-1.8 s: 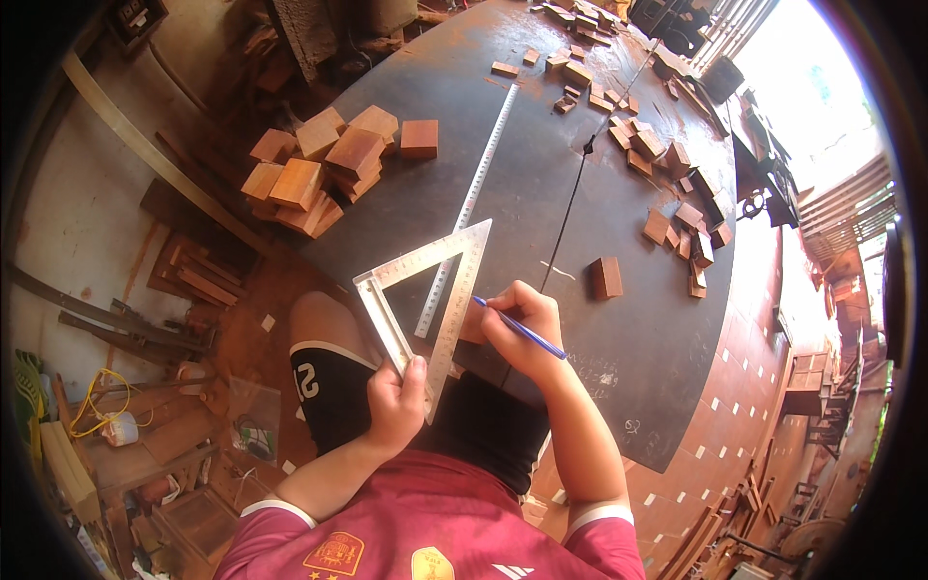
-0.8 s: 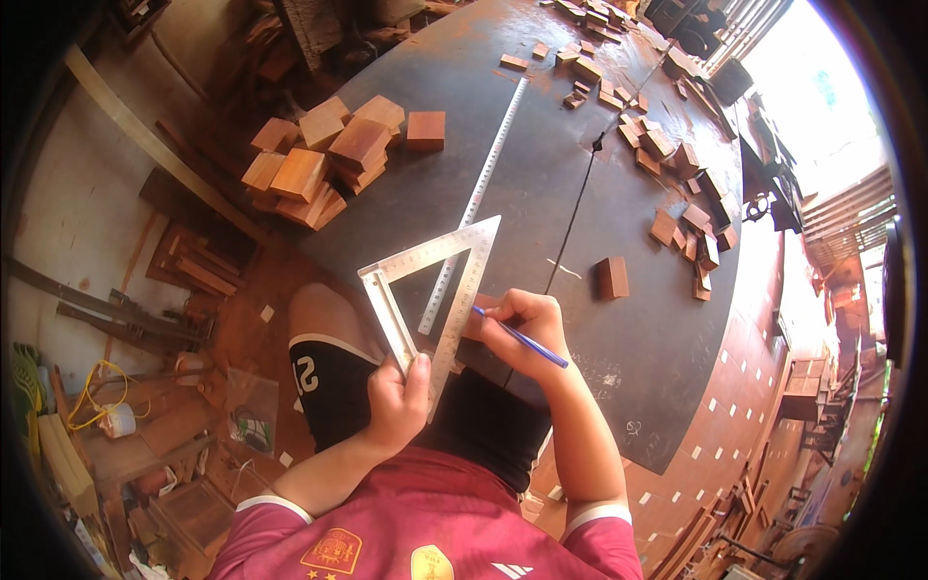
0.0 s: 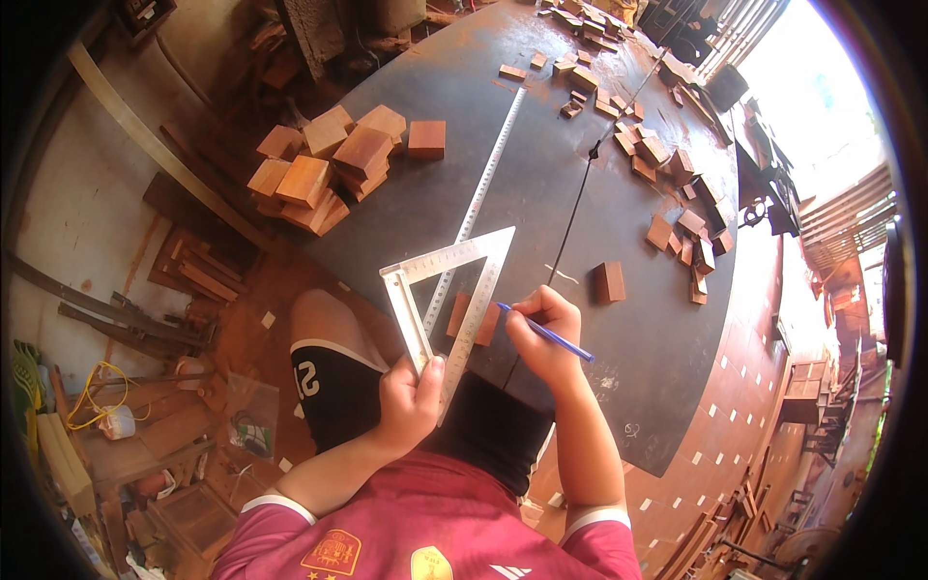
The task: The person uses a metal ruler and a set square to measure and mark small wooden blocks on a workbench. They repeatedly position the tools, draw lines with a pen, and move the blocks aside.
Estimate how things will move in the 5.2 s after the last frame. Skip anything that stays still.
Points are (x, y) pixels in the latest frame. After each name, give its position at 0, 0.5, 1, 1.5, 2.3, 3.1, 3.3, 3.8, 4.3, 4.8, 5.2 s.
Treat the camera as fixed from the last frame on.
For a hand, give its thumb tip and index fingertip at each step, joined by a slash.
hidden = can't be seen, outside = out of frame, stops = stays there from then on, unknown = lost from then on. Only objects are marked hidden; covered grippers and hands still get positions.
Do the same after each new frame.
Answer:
metal triangular set square: (444, 304) (444, 305) (445, 307) (397, 289) (391, 288) (388, 262) stops
blue ballpoint pen: (545, 332) (534, 334) (532, 350) (547, 346) (543, 331) (509, 333) (509, 341) (518, 336) (533, 334) (521, 336) (536, 333)
small reddish wooden block: (473, 319) (473, 319) (473, 319) (473, 319) (473, 319) (470, 320) (464, 317) (469, 330) (492, 312) (482, 323) (483, 320)
left hand: (436, 362)/(439, 367) (439, 363)/(439, 366) (441, 365)/(442, 368) (390, 350)/(398, 359) (376, 336)/(384, 346) (363, 341)/(333, 307) (407, 351)/(394, 312) (442, 352)/(443, 313) (412, 324)/(405, 292) (462, 328)/(461, 300) (447, 323)/(442, 290)
right hand: (510, 311)/(517, 315) (503, 312)/(511, 316) (492, 340)/(506, 346) (508, 333)/(518, 339) (511, 303)/(518, 305) (484, 346)/(492, 300) (481, 342)/(488, 308) (468, 355)/(493, 303) (489, 334)/(509, 302) (486, 342)/(499, 309) (495, 332)/(510, 303)

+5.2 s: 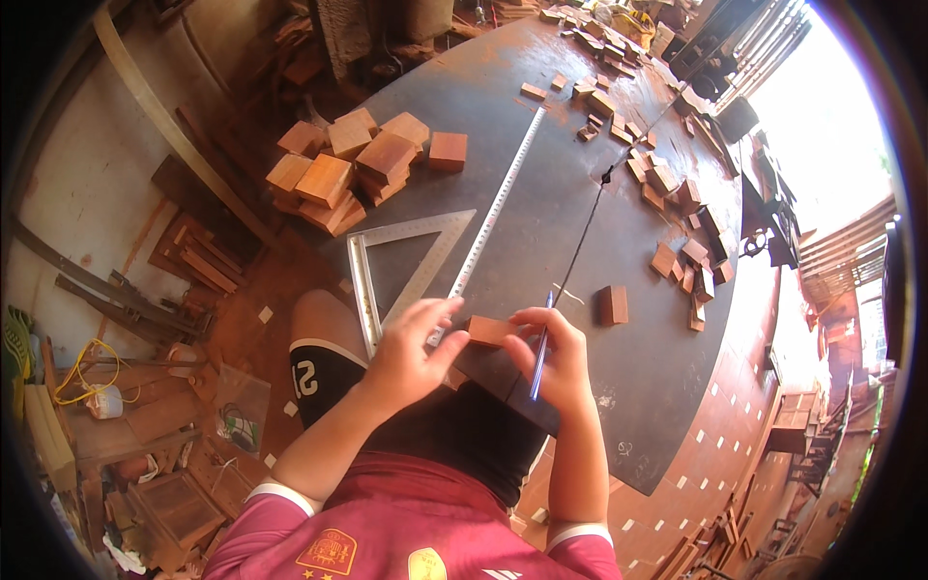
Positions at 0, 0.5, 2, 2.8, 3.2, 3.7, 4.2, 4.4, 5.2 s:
metal triangular set square: (403, 268) (403, 270) (454, 305) (455, 303) (454, 301) (464, 308) (464, 309) (464, 308) (449, 304)
blue ballpoint pen: (541, 348) (527, 346) (548, 361) (533, 364) (553, 358) (559, 357) (556, 357) (556, 357) (577, 358)
left hand: (457, 332)/(454, 300) (362, 299)/(375, 306) (434, 357)/(440, 365) (440, 351)/(447, 357) (436, 350)/(448, 353) (447, 360)/(451, 370) (452, 362)/(454, 375) (453, 364)/(454, 377) (432, 361)/(436, 370)
right hand: (502, 345)/(518, 317) (497, 345)/(511, 316) (512, 335)/(519, 335) (498, 335)/(514, 344) (507, 340)/(521, 348) (519, 333)/(527, 338) (518, 332)/(527, 337) (518, 331)/(526, 337) (539, 325)/(542, 334)

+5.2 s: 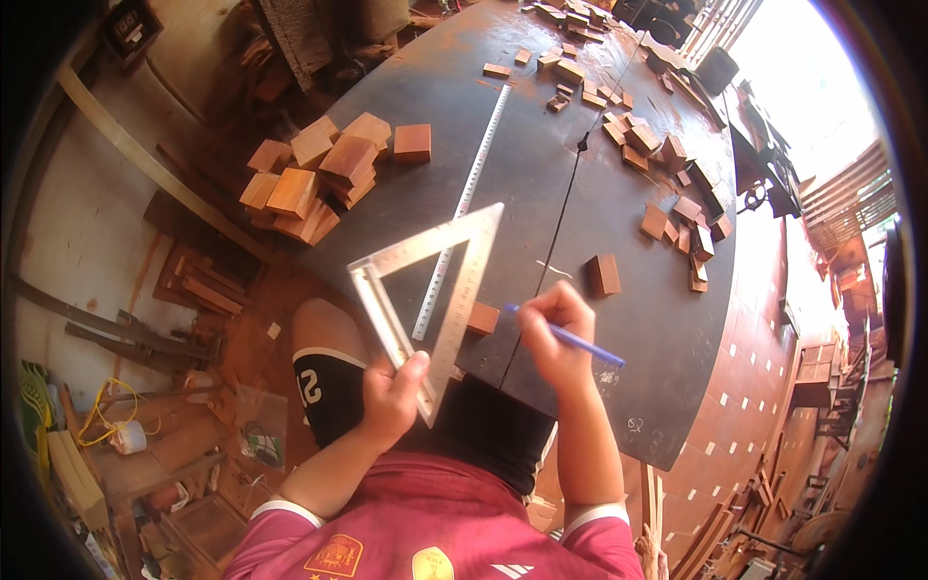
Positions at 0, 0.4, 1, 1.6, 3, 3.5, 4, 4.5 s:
metal triangular set square: (428, 296) (360, 280) (366, 283) (379, 268) stops
blue ballpoint pen: (567, 336) (538, 326) (503, 334) (516, 320) (518, 324) (505, 334) stops
small reddish wooden block: (476, 316) (471, 315) (462, 330) (482, 305) (485, 320) (475, 330) stops
long steel ruler: (461, 210) (461, 210) (461, 210) (461, 210) (466, 219) (464, 217) (478, 215) (482, 205)
left hand: (418, 355)/(424, 365) (344, 321)/(353, 337) (353, 323)/(359, 340) (342, 306)/(326, 301) (420, 341)/(414, 340) (434, 358)/(434, 356) (434, 345)/(435, 344) (437, 334)/(437, 333)
right hand: (522, 306)/(528, 315) (487, 309)/(511, 291) (474, 353)/(485, 301) (474, 333)/(513, 283) (499, 348)/(494, 287) (489, 360)/(482, 299) stops

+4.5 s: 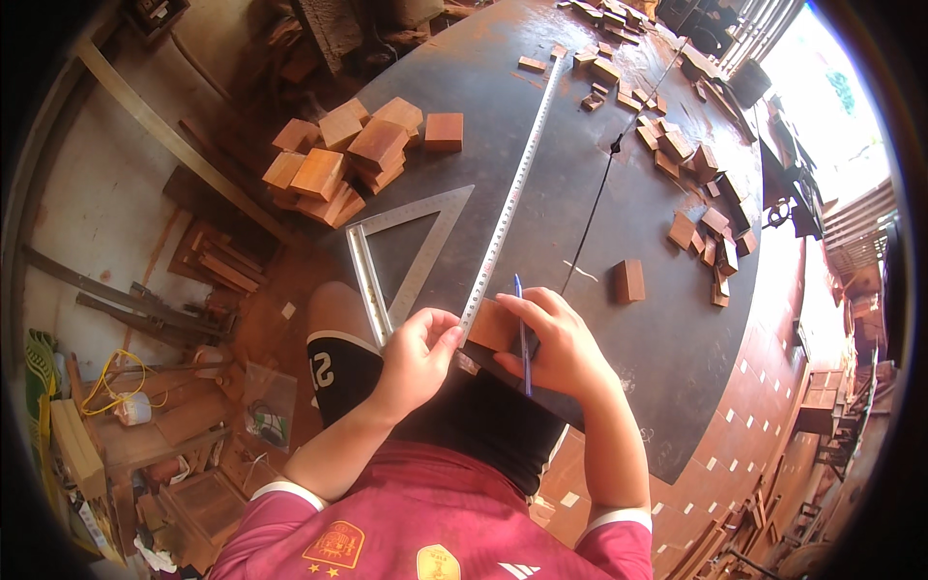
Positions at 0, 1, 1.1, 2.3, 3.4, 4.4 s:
right hand: (504, 357)/(502, 297) (507, 357)/(503, 301) (506, 357)/(503, 301) (487, 332)/(508, 332) stops

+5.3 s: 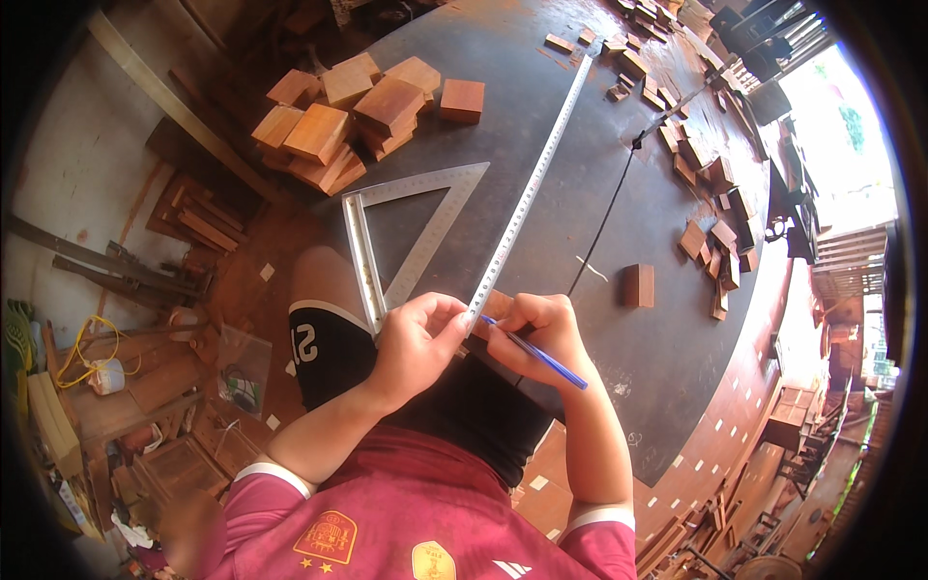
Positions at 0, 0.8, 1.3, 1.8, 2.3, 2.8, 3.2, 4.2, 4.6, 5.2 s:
metal triangular set square: (405, 236) (405, 236) (405, 236) (405, 236) (405, 236) (405, 236) (405, 236) (413, 274) (439, 287) (447, 286)
blue ballpoint pen: (534, 352) (535, 352) (540, 350) (539, 345) (537, 343) (535, 342) (553, 336) (522, 317) stops
small reddish wooden block: (493, 315) (493, 315) (493, 315) (493, 315) (493, 315) (493, 315) (493, 315) (499, 305) (506, 301) (509, 302)
right hand: (491, 332)/(514, 335) (492, 331)/(515, 335) (493, 325)/(516, 331) (503, 314)/(523, 323) (500, 313)/(523, 324) (499, 312)/(522, 325) (509, 304)/(527, 317) (486, 335)/(517, 277) (490, 330)/(524, 274) (490, 330)/(523, 271)

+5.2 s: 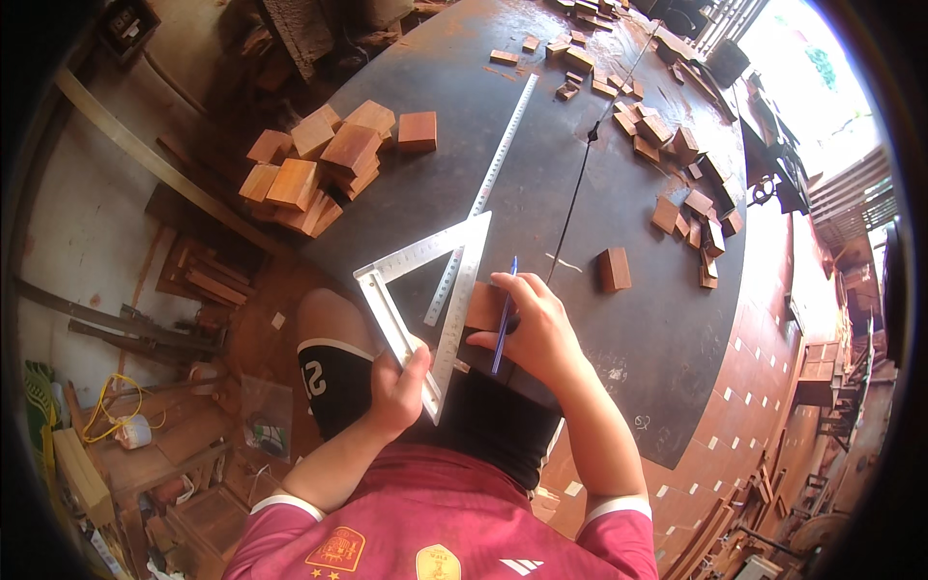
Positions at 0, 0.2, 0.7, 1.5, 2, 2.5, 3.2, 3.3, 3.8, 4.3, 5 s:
metal triangular set square: (428, 302) (432, 301) (436, 300) (436, 302) (437, 303) (437, 304) (437, 309) (437, 308) (437, 303) (442, 304) (452, 304)
blue ballpoint pen: (505, 316) (506, 316) (535, 320) (531, 320) (531, 320) (527, 321) (522, 356) (522, 354) (529, 333) (572, 317) (545, 322)
left hand: (421, 350)/(424, 360) (419, 350)/(426, 365) (421, 345)/(430, 360) (426, 349)/(435, 363) (425, 350)/(436, 361) (427, 348)/(435, 366) (429, 354)/(438, 370) (429, 353)/(438, 368) (431, 348)/(438, 362) (432, 354)/(440, 371) (446, 351)/(453, 361)
right hand: (475, 337)/(496, 277) (476, 337)/(496, 277) (492, 302)/(507, 272) (490, 295)/(510, 307) (491, 293)/(512, 307) (490, 295)/(507, 309) (482, 340)/(504, 344) (481, 336)/(506, 342) (485, 313)/(506, 325) (533, 299)/(545, 309) (509, 298)/(524, 308)

